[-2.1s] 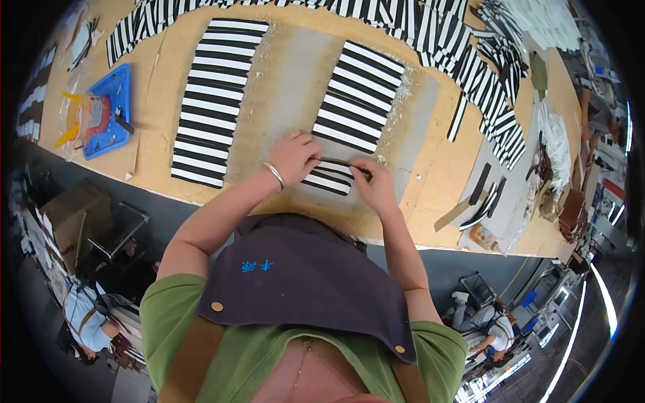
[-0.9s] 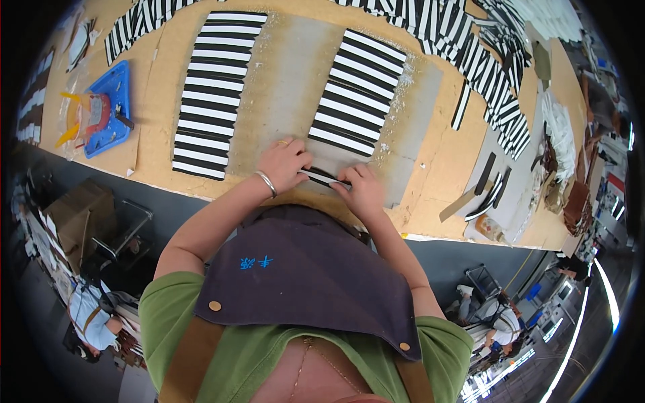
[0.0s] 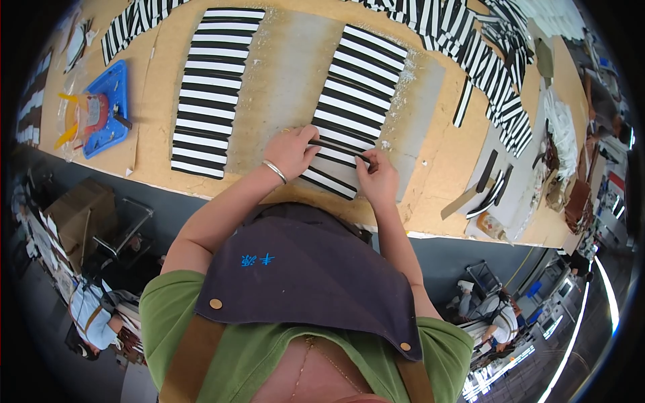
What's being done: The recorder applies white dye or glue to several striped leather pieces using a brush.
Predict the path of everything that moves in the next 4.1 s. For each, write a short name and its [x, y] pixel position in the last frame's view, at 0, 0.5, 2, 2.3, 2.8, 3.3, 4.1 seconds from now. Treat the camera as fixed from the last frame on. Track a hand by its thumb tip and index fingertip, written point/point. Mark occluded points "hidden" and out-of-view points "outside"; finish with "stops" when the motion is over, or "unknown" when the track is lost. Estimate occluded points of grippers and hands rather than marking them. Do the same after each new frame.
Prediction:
black leather strip with white stripe: [488, 196] [488, 196] [488, 196] [489, 197] [482, 204] [323, 212] [328, 181]
black leather strip with white stripe: hidden hidden hidden [487, 198] [483, 206] [320, 210] [326, 177]
left hand: [316, 147]/[313, 138] [315, 146]/[311, 139] [297, 156]/[299, 144] [300, 158]/[303, 149] [294, 166]/[298, 159] [313, 199]/[315, 183] [310, 168]/[305, 164]
right hand: [358, 159]/[365, 156] [360, 157]/[370, 154] [464, 195]/[466, 200] [470, 206]/[467, 214] [464, 204]/[465, 209] [332, 216]/[335, 212] [350, 175]/[360, 173]

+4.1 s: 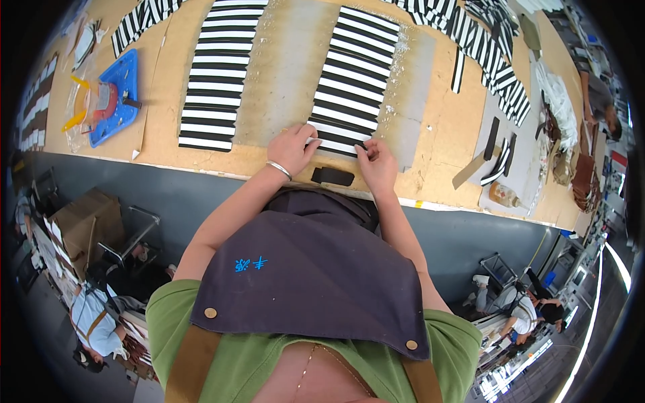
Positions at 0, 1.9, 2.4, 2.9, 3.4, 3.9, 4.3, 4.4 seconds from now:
black leather strip with white stripe: [337, 147] [343, 131] stops
black leather strip with white stripe: [492, 138] [492, 138] [492, 138] [489, 136] [498, 127] [445, 136] [422, 121] [353, 169]
black leather strip with white stripe: hidden hidden hidden [482, 138] [490, 130] [445, 136] stops
left hand: [318, 141]/[312, 138] [308, 167]/[303, 159] [311, 173]/[307, 164] [312, 173]/[309, 163] [315, 175]/[310, 164] [313, 176]/[310, 166] [334, 156]/[335, 126] [339, 160]/[344, 129]
right hand: [357, 148]/[367, 146] [465, 142]/[467, 144] [478, 146]/[487, 149] [473, 146]/[482, 144] [487, 146]/[486, 145] [441, 154]/[444, 152] [424, 151]/[422, 145] [365, 172]/[360, 164]

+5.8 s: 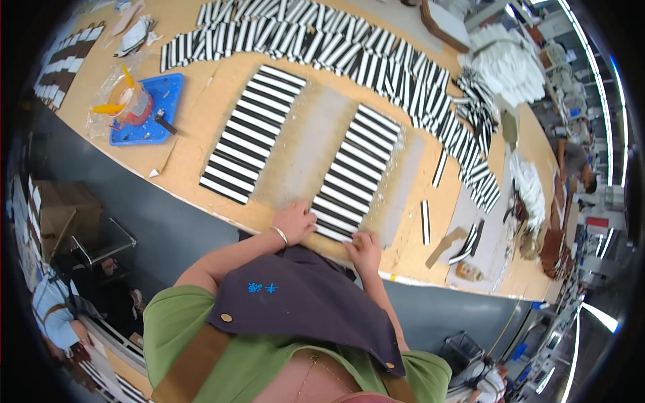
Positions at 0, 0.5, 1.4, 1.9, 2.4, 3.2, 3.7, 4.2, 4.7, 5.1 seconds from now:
large yellow-handled brush: [113, 109] [113, 109] [116, 89] [110, 102] [108, 98] [111, 106] [142, 85] [149, 96] [161, 97] [178, 105]
left hand: [315, 225]/[309, 220] [238, 204]/[237, 195] [130, 118]/[128, 113] [134, 114]/[132, 106] stops
right hand: [347, 241]/[355, 237] [242, 159]/[244, 151] [133, 88]/[137, 78] [135, 94]/[137, 88] [133, 91]/[136, 86] [136, 99]/[140, 93] [164, 66]/[171, 66] [174, 83]/[180, 82] [188, 86]/[193, 88] [201, 97]/[202, 100]

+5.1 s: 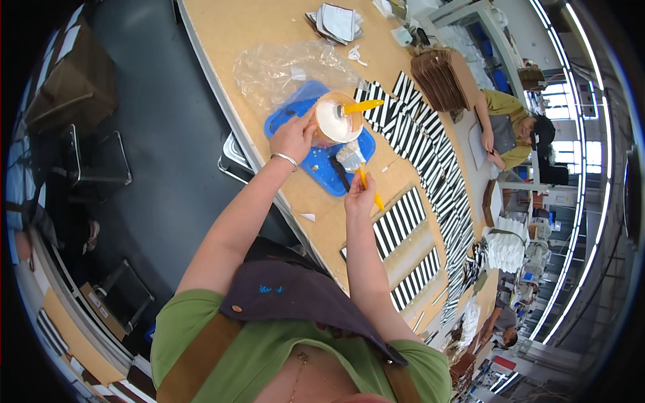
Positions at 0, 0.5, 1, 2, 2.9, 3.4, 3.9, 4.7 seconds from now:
large yellow-handled brush: [362, 171] [377, 167] [395, 154] [380, 154] [373, 156] [361, 165] [357, 165] [382, 217]
right hand: [370, 172]/[364, 172] [382, 167]/[376, 166] [395, 160]/[400, 156] [376, 163]/[384, 157] [380, 158]/[374, 158] [370, 162]/[368, 164] [354, 170]/[359, 170] [380, 219]/[384, 213]

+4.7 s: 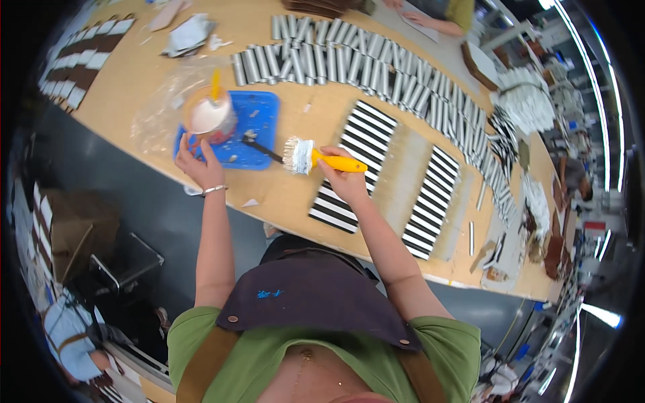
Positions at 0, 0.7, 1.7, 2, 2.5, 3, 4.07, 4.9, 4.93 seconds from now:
large yellow-handled brush: [321, 158] [459, 162] [472, 170] [461, 177] [476, 191] [465, 195] [456, 215] [456, 225] [448, 224]
left hand: [205, 141]/[186, 135] [426, 174]/[427, 154] unknown
right hand: [319, 161]/[322, 152] [456, 158]/[459, 159] [471, 165]/[472, 166] [460, 173]/[462, 174] [474, 187]/[476, 188] [462, 191]/[464, 192] [451, 209]/[453, 210] [456, 224]/[460, 225] [449, 223]/[453, 224]

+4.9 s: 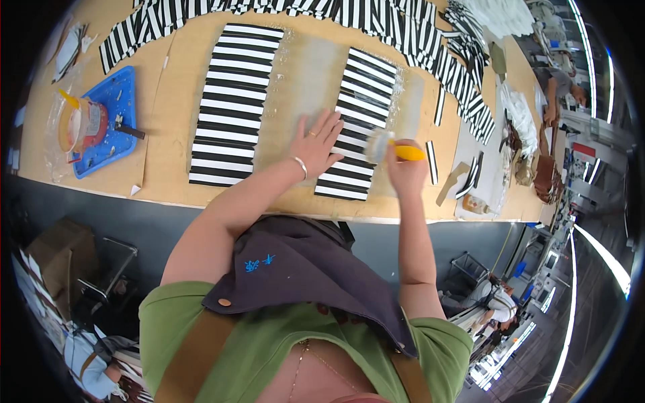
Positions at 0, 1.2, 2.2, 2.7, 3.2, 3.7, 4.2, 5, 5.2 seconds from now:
large yellow-handled brush: [393, 150] [363, 182] [363, 202] [364, 186] [409, 202] [356, 88] [307, 32] [312, 28] [269, 40]
left hand: [340, 155]/[338, 122] [331, 183]/[336, 154] [327, 182]/[333, 154] unknown
right hand: [395, 149]/[400, 150] [369, 180]/[374, 178] [374, 208]/[371, 202] [364, 185]/[370, 185] [406, 199]/[411, 199] [353, 84]/[360, 86] [301, 28]/[310, 27] [301, 30]/[305, 26] [270, 37]/[277, 33]

